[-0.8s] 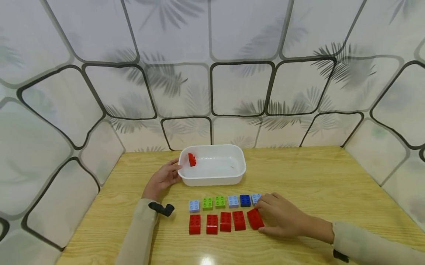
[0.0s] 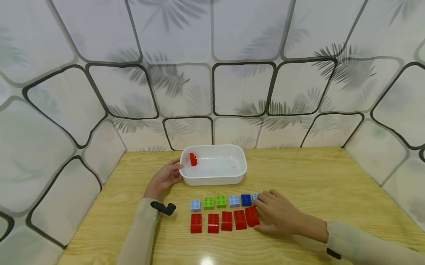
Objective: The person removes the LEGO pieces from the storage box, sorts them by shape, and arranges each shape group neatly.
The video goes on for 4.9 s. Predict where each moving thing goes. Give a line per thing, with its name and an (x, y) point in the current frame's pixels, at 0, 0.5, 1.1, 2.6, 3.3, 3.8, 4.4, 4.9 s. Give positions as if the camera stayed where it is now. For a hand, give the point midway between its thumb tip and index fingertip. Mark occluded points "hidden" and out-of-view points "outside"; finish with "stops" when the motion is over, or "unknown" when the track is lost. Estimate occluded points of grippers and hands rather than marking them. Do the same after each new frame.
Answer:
right hand: (252, 216) (253, 216) (249, 214) (203, 160) (195, 159) (193, 160) (200, 163) (196, 166)

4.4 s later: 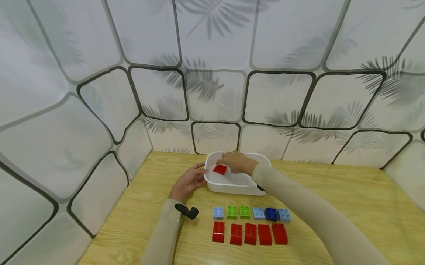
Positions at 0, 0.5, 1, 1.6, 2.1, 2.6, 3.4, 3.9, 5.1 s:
red curved LEGO brick: (220, 169) (220, 170) (225, 173) (230, 175) (232, 176) (233, 169) (249, 170) (269, 184) (295, 226)
right hand: (224, 169) (220, 171) (226, 173) (230, 176) (233, 176) (234, 169) (247, 170) (268, 184) (290, 227)

